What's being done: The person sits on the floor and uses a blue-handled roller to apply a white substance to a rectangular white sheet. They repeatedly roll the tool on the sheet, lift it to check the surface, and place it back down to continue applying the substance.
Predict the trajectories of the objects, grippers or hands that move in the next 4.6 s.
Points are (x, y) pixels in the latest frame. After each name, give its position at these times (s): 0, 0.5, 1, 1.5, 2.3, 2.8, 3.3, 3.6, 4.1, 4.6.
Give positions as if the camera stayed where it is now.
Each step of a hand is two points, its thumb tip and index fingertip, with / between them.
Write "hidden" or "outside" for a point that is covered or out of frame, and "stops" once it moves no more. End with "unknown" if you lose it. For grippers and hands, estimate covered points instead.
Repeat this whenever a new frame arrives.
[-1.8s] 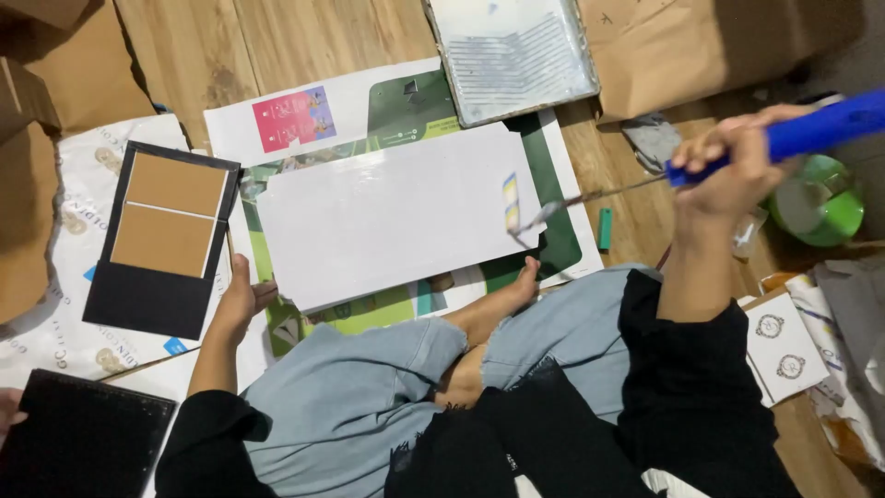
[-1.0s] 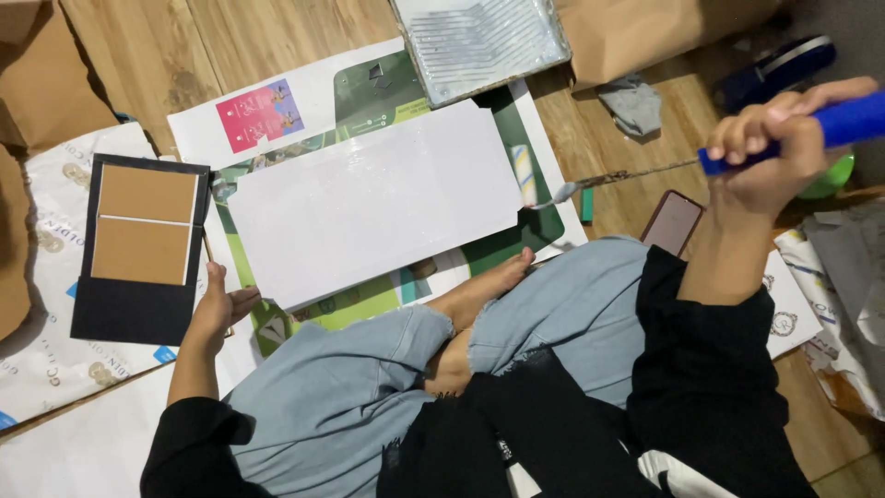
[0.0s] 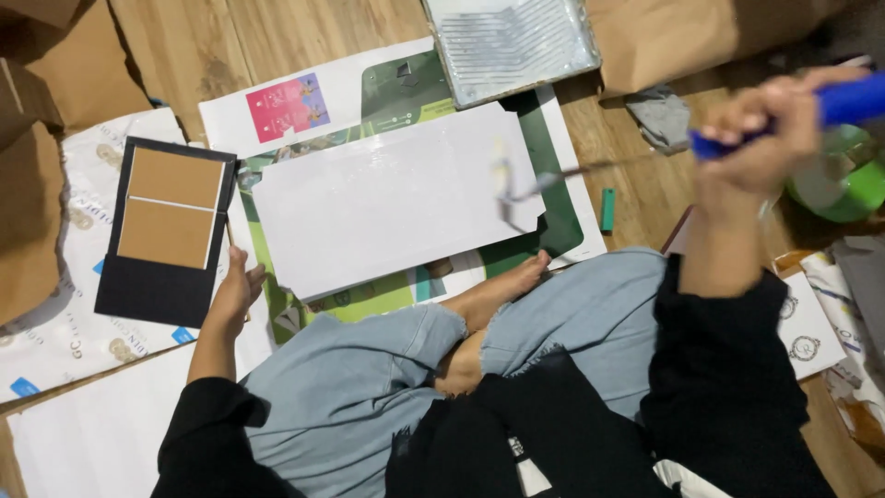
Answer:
blue-handled paint roller: (684, 148) (527, 78) (637, 89) (349, 152) (440, 140) (506, 72) (664, 67) (650, 100) stops
white sheet with notched corners: (397, 202) (397, 202) (397, 202) (397, 202) (397, 202) (397, 202) (395, 201) (407, 200) (392, 169) (361, 213)
left hand: (231, 249)/(244, 253) (231, 246)/(245, 248) (232, 233)/(270, 229) (228, 243)/(278, 248) (262, 250)/(270, 240) (258, 240)/(263, 241) (250, 225)/(256, 226) (265, 207)/(258, 206) (221, 144)/(205, 133) (215, 218)/(200, 213)
right hand: (766, 89)/(771, 112) (559, 22)/(580, 23) (719, 29)/(711, 38) (359, 96)/(378, 94) (443, 67)/(462, 66) (535, 3)/(548, 8) (775, 86)/(752, 93) (754, 103)/(727, 115) (744, 98)/(720, 111) (739, 95)/(719, 114)

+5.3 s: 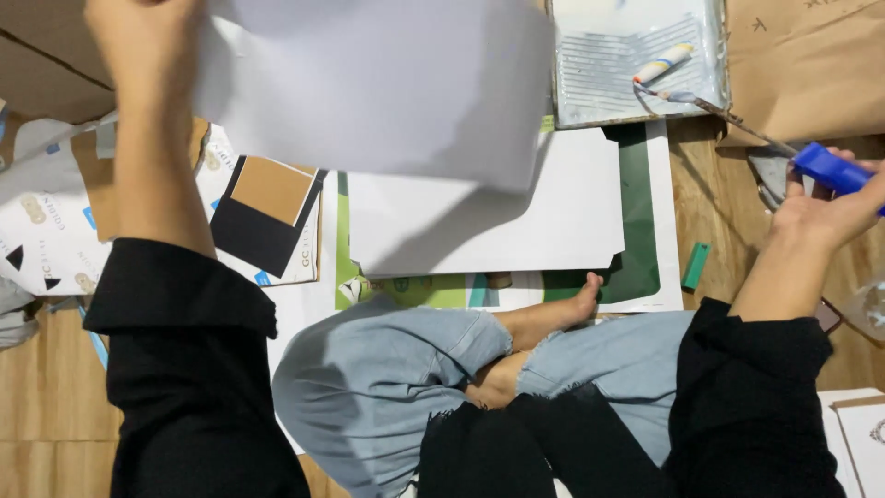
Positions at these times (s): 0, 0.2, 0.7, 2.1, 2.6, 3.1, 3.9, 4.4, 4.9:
blue-handled paint roller: (767, 140) (767, 136) (768, 129) (716, 139) stops
white sheet with notched corners: (343, 66) (310, 16) (381, 24) hidden hidden hidden hidden hidden hidden
right hand: (880, 164)/(860, 177) (881, 160)/(863, 171) outside/(854, 159) (535, 244)/(529, 232) (866, 474)/(835, 464) (626, 179)/(629, 172) (590, 205)/(623, 195) (738, 209)/(754, 211) (764, 217)/(780, 209)

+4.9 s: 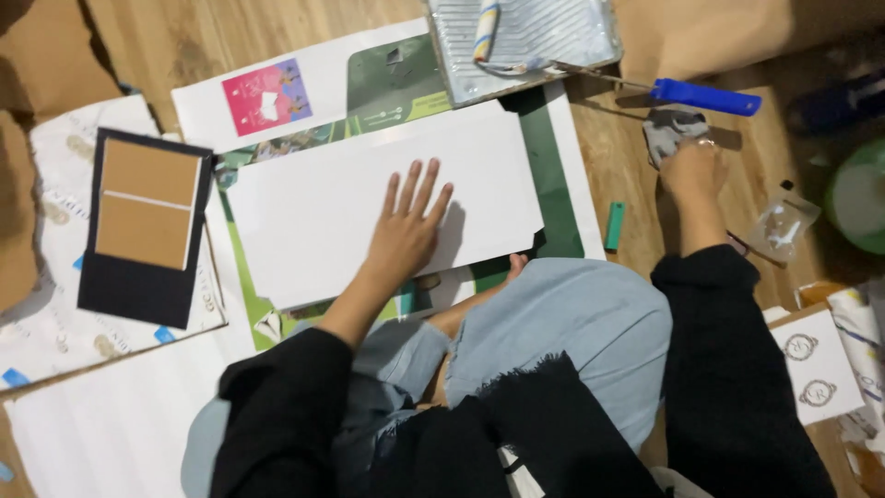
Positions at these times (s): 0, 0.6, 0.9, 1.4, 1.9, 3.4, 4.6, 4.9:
crumpled grey cloth: (673, 133) (387, 210) (414, 236) (533, 192) (679, 199) (683, 179) (638, 123) (630, 157)
left hand: (432, 230)/(453, 186) (401, 206)/(396, 181) (418, 222)/(417, 209) (371, 206)/(323, 163) (349, 207)/(319, 196) (364, 222)/(332, 208) (364, 229)/(329, 211) (369, 226)/(332, 210)
right hand: (668, 158)/(682, 147) (411, 187)/(417, 182) (422, 197)/(428, 176) (529, 192)/(520, 149) (675, 190)/(692, 180) (665, 196)/(677, 176) (634, 148)/(626, 123) (623, 165)/(629, 144)

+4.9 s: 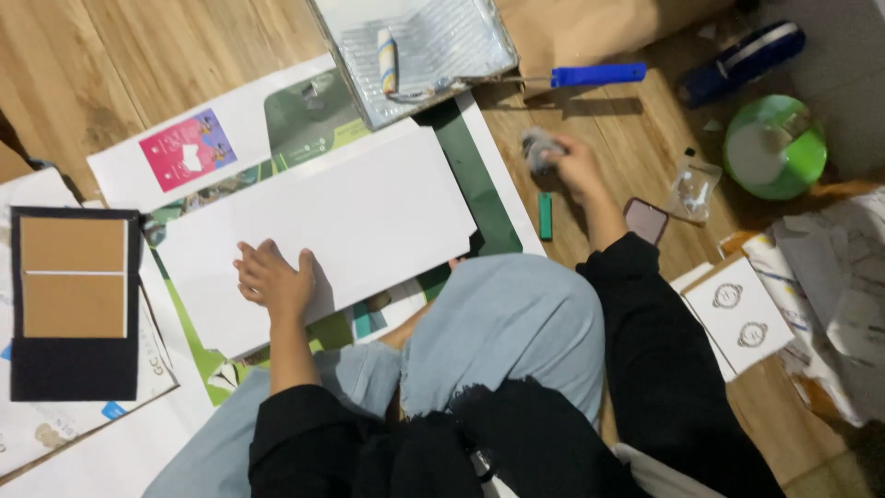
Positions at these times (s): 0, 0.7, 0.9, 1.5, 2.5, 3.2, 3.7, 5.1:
blue-handled paint roller: (517, 79) (517, 79) (517, 79) (537, 49) (393, 96) (359, 165) (336, 212) (497, 114)
crumpled grey cloth: (541, 149) (610, 161) stops
left hand: (308, 256)/(268, 246) (290, 240)/(257, 245) (222, 233)/(200, 232) (228, 342)/(179, 275) (234, 352)/(199, 279) (225, 341)/(205, 283) (229, 345)/(204, 283) (213, 324)/(209, 278)
right hand: (543, 159)/(545, 139) (666, 127)/(675, 123) (608, 78)/(603, 102) outside/(654, 7) (411, 96)/(424, 99) unknown

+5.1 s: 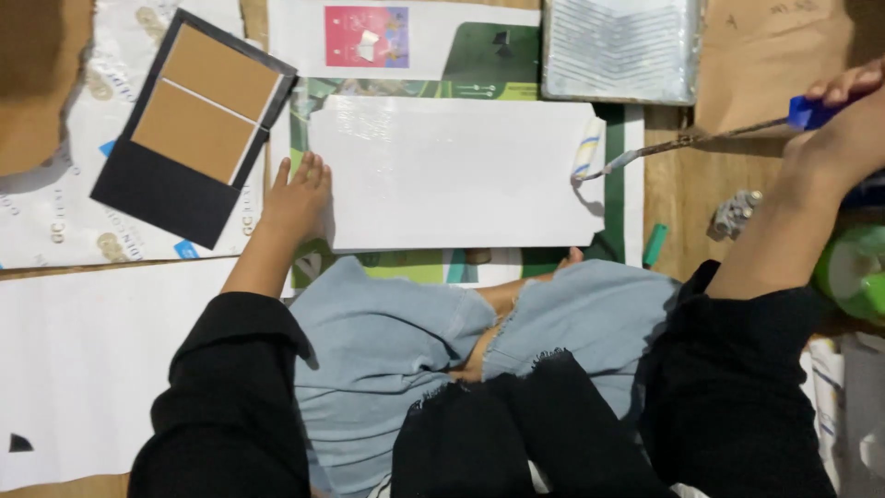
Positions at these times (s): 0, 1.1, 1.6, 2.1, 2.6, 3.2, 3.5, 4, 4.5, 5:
blue-handled paint roller: (747, 130) (662, 224) (610, 235) (798, 238) (810, 186) (731, 101) (803, 103) (739, 217) (710, 227) (416, 208)
left hand: (312, 212)/(326, 167) (314, 218)/(323, 208) (333, 199)/(340, 164) (316, 220)/(320, 182) (317, 231)/(314, 187) (327, 227)/(315, 192) (330, 223)/(316, 199) (324, 219)/(317, 194) (312, 205)/(311, 197) (196, 152)/(193, 133)
right hand: (884, 57)/(861, 85) (724, 179)/(775, 178) (680, 173)/(691, 188) (880, 186)/outside outside (822, 40)/(840, 45) outside (835, 182)/(876, 192) (779, 192)/(788, 203) (441, 158)/(474, 159)

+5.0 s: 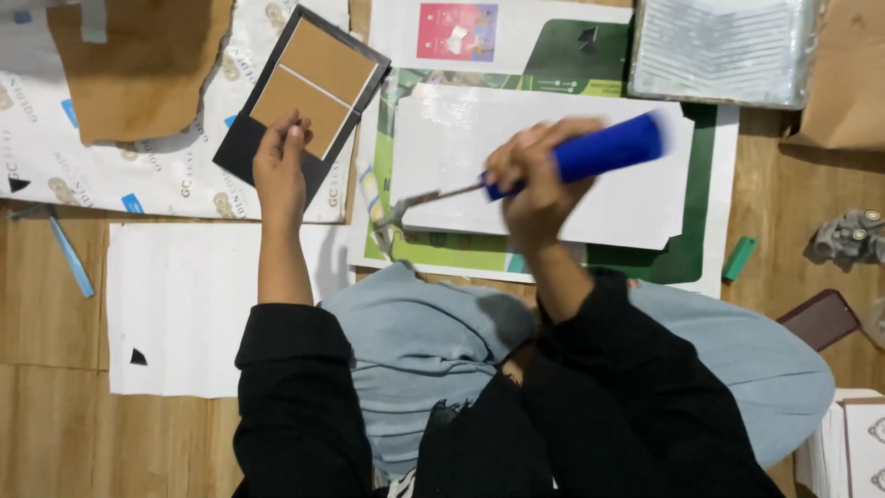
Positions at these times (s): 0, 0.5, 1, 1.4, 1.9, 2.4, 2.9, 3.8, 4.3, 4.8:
blue-handled paint roller: (487, 185) (482, 116) (496, 85) (520, 104) (579, 162) (668, 223) outside (803, 146) (535, 57) hidden
left hand: (299, 129)/(298, 114) (281, 125)/(287, 110) (348, 147)/(359, 155) (339, 143)/(347, 164) (363, 149)/(384, 182) (396, 153)/(393, 178) (397, 157)/(382, 165) (387, 153)/(394, 158) (385, 166)/(391, 173) (398, 141)/(400, 138)
right hand: (516, 141)/(548, 142) (502, 50)/(527, 57) (544, 11)/(564, 29) (568, 34)/(584, 47) (624, 106)/(647, 114) (729, 184)/(769, 193) outside outside outside unknown

